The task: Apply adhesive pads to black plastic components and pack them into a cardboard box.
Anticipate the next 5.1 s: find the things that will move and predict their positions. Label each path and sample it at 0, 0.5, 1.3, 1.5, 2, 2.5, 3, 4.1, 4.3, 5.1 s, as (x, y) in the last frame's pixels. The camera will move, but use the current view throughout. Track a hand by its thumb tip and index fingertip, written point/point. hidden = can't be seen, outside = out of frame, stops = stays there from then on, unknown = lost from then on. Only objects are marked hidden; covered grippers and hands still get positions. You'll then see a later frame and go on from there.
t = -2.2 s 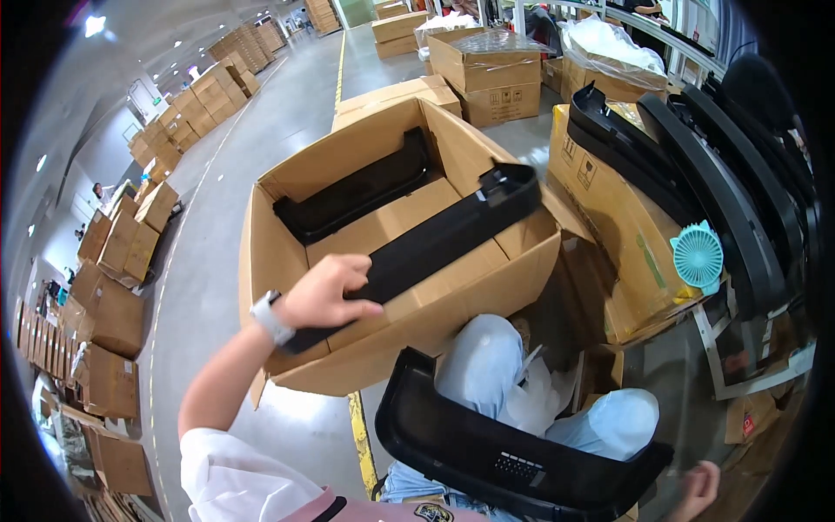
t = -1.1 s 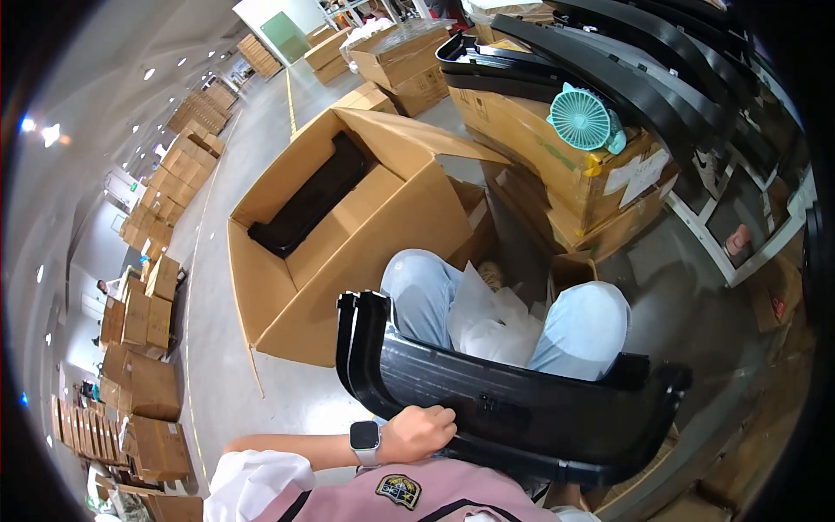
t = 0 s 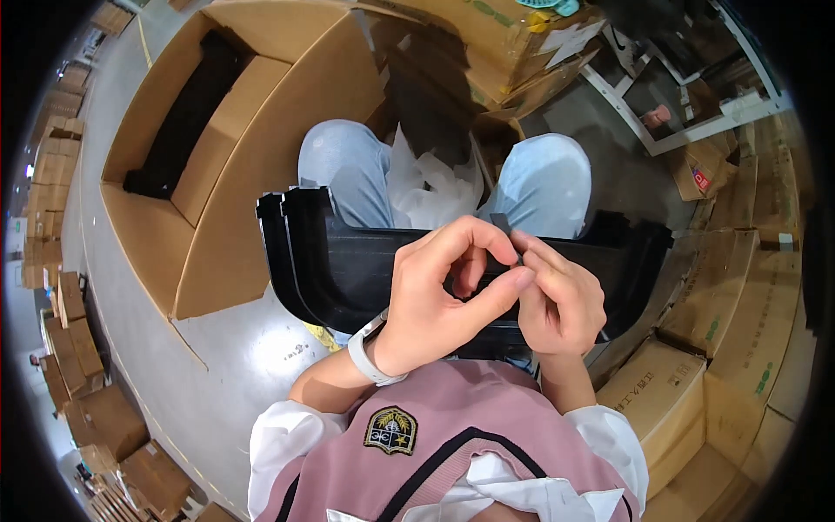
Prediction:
black adhesive pad: (519, 257) (510, 229) (481, 230) (454, 229) (450, 240) hidden hidden hidden hidden hidden
black adhesive pad: hidden hidden hidden hidden hidden hidden hidden (626, 306) (650, 313) (513, 290)
left hand: (518, 280)/(503, 265) (477, 241)/(472, 234) (467, 234)/(465, 234) (453, 237)/(455, 247) outside outside outside (593, 403)/(561, 409) (553, 328)/(563, 319) (508, 291)/(504, 298)
right hand: (522, 258)/(533, 251) (541, 223)/(531, 210) (507, 239)/(509, 229) (482, 244)/(486, 235) (480, 261)/(487, 254) (610, 295)/(620, 290) (552, 293)/(553, 283) (631, 311)/(630, 304) (659, 310)/(656, 297) (525, 288)/(518, 279)

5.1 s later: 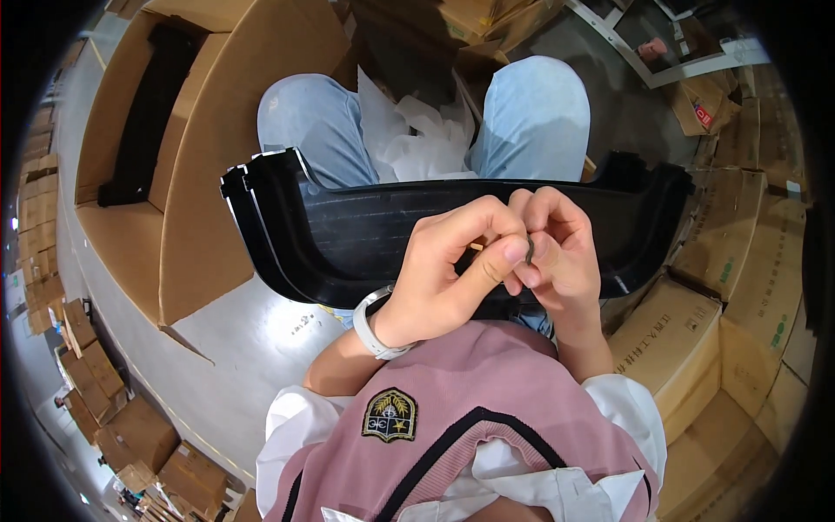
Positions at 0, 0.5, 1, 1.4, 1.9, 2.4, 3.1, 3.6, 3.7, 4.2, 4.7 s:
black plastic panel: (450, 235) (450, 235) (450, 235) (450, 235) (450, 235) (465, 243) (469, 238) (456, 235) (465, 229) (468, 225) outside
black plastic panel: (621, 172) (621, 172) (621, 172) (621, 172) (621, 172) (621, 172) (621, 172) (269, 234) (283, 221) (330, 153) outside
black adhesive pad: (528, 248) (521, 225) (532, 255) (538, 247) stops
tan backing paper: hidden (497, 228) (386, 215) (390, 217) (392, 218) (394, 219) (372, 223) hidden hidden hidden hidden
left hand: (522, 249)/(518, 257) (473, 230)/(472, 228) (372, 209)/(372, 221) (377, 211)/(376, 221) (381, 213)/(379, 223) (382, 212)/(380, 222) (354, 196)/(362, 223) (363, 278)/(342, 301) (377, 251)/(347, 290) (255, 265)/(271, 263) (168, 321)/(191, 323)
right hand: (544, 244)/(532, 232) (541, 227)/(528, 217) (533, 270)/(542, 265) (537, 261)/(547, 262) (532, 261)/(541, 262) (550, 286)/(553, 277) (585, 299)/(583, 278) (569, 229)/(582, 198) (564, 214)/(569, 181) (563, 247)/(552, 216) unknown

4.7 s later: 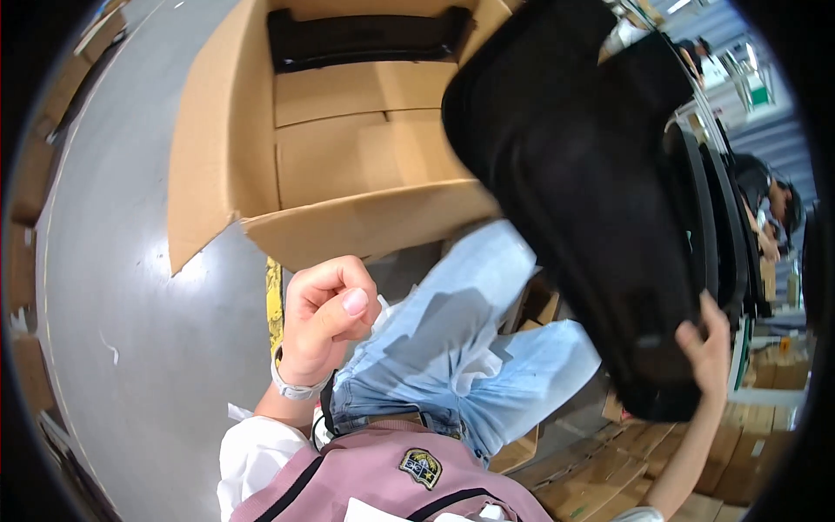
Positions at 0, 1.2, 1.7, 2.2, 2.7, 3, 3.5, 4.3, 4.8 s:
black plastic panel: (613, 235) (403, 183) (456, 169) stops
black plastic panel: (369, 39) (369, 39) (384, 43) (355, 58) outside (549, 279) (458, 372) (480, 366) (464, 364)
open cardboard box: (359, 124) (359, 124) (447, 114) (463, 115) (504, 232) stops
black adhesive pad: hidden hidden hidden hidden hidden hidden hidden (536, 433) (556, 455)
left hand: (358, 290)/(361, 312) (366, 180)/(343, 189) (370, 40)/(357, 29) (339, 36)/(337, 38) outside (581, 246)/(586, 240) (503, 342)/(514, 333) (534, 361)/(534, 357) (539, 404)/(537, 400)
right hand: (679, 330)/(697, 289) (427, 169)/(425, 154) (466, 236)/(482, 225) (446, 217)/(462, 210) (603, 296)/(606, 294) (564, 408)/(562, 407) (463, 396)/(470, 399) (539, 436)/(538, 434) (561, 455)/(560, 453)

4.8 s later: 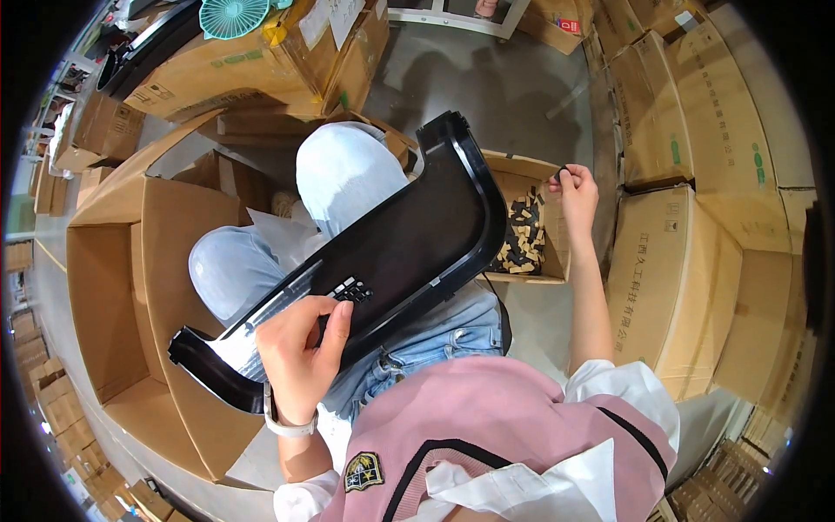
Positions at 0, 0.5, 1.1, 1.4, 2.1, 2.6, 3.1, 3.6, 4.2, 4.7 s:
black plastic panel: (359, 274) (359, 274) (359, 274) (359, 274) (359, 274) (359, 274) (359, 274) (359, 274) (363, 315) (393, 328)
black adhesive pad: (561, 174) (385, 253) (330, 261) (318, 274) (374, 290) (373, 283) (375, 280) (376, 279) (396, 294) (396, 294)
tan backing paper: hidden hidden hidden hidden (261, 324) (265, 319) (268, 319) (269, 317) (241, 279) hidden
left hand: (345, 307)/(335, 313) (383, 287)/(373, 274) (336, 290)/(330, 293) (327, 297)/(317, 304) (262, 332)/(262, 336) (265, 329)/(266, 333) (269, 329)/(268, 334) (271, 326)/(270, 331) (231, 283)/(239, 295) (333, 129)/(334, 136)
right hand: (563, 167)/(561, 166) (394, 248)/(383, 229) (336, 263)/(321, 252) (333, 291)/(317, 264) (385, 297)/(381, 291) (383, 294)/(381, 288) (384, 293)/(383, 289) (384, 295)/(385, 292) (397, 322)/(402, 312) (410, 319)/(408, 307)

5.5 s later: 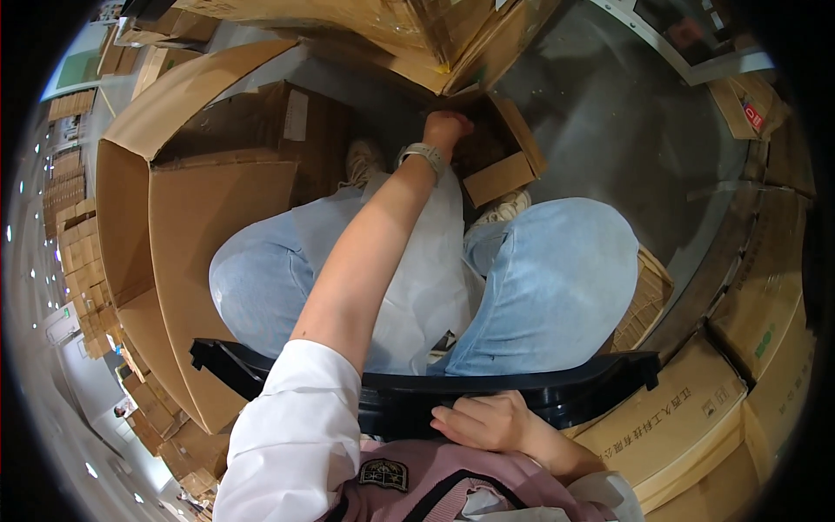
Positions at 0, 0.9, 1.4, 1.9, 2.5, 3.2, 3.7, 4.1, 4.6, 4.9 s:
black plastic panel: (424, 402) (419, 388) (130, 194) (252, 244) (265, 234) (147, 121) stops
open cardboard box: (170, 261) (170, 261) (170, 261) (170, 261) (170, 261) (157, 302) (156, 228) (150, 202) (133, 183) (147, 168)
taped cardboard box: (274, 130) (274, 130) (274, 130) (274, 130) (274, 130) (274, 130) (274, 130) (274, 130) (274, 130) (242, 206)
small dark cutter: hidden hidden hidden (528, 313) (511, 319) (480, 321) (495, 328) (496, 323) (283, 186) hidden
left hand: (463, 116)/(468, 116) (400, 387)/(386, 362) (74, 337)/(81, 325) (200, 277)/(207, 277) (233, 275)/(232, 259) (226, 390)/(204, 373) (179, 303)/(157, 304) (150, 243)/(132, 246) (130, 185)/(117, 191) (127, 169)/(115, 176)
right hand: (440, 420)/(442, 412) (618, 339)/(645, 317) (618, 315)/(647, 273) (519, 294)/(509, 282) (505, 292)/(491, 290) (480, 296)/(468, 296) (484, 304)/(475, 305) (489, 295)/(477, 296) (297, 175)/(277, 154) (290, 103)/(298, 70)

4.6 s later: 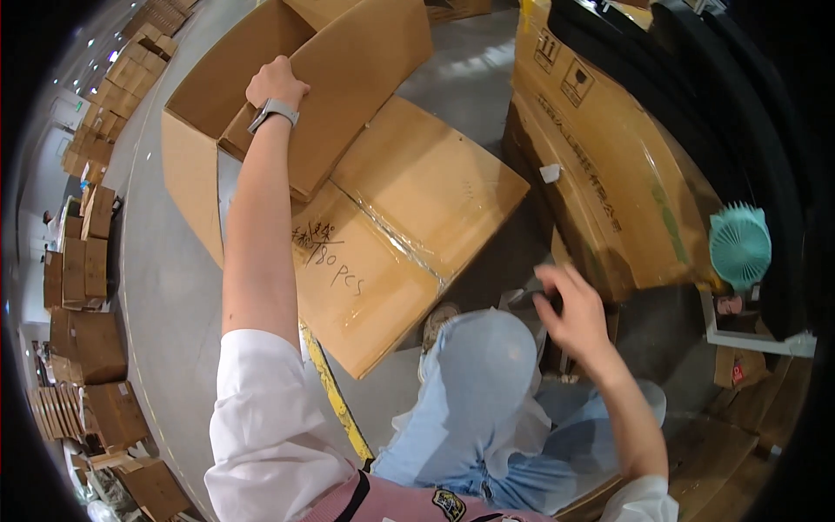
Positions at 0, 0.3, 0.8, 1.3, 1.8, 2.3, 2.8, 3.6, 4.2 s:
open cardboard box: (300, 85) (321, 86) (322, 84) (331, 82) (313, 97) (349, 87) (421, 105) (352, 114) (352, 114)
taped cardboard box: (385, 228) (384, 229) (352, 242) (352, 250) (347, 251) (353, 240) (378, 260) (352, 261) (365, 296)
left hand: (304, 86)/(285, 72) (312, 66)/(293, 55) (326, 32)/(315, 21) (389, 58)/(387, 34) (383, 146)/(329, 141) (445, 116)/(434, 97) (443, 119)/(442, 109) (276, 313)/(253, 320) (291, 388)/(287, 397)
right hand: (543, 299)/(547, 273) (504, 193)/(527, 172) (470, 312)/(492, 292) (462, 323)/(477, 301) (424, 248)/(452, 211) (425, 252)/(459, 216) (414, 254)/(448, 216) (452, 282)/(464, 259) (501, 335)/(491, 311)

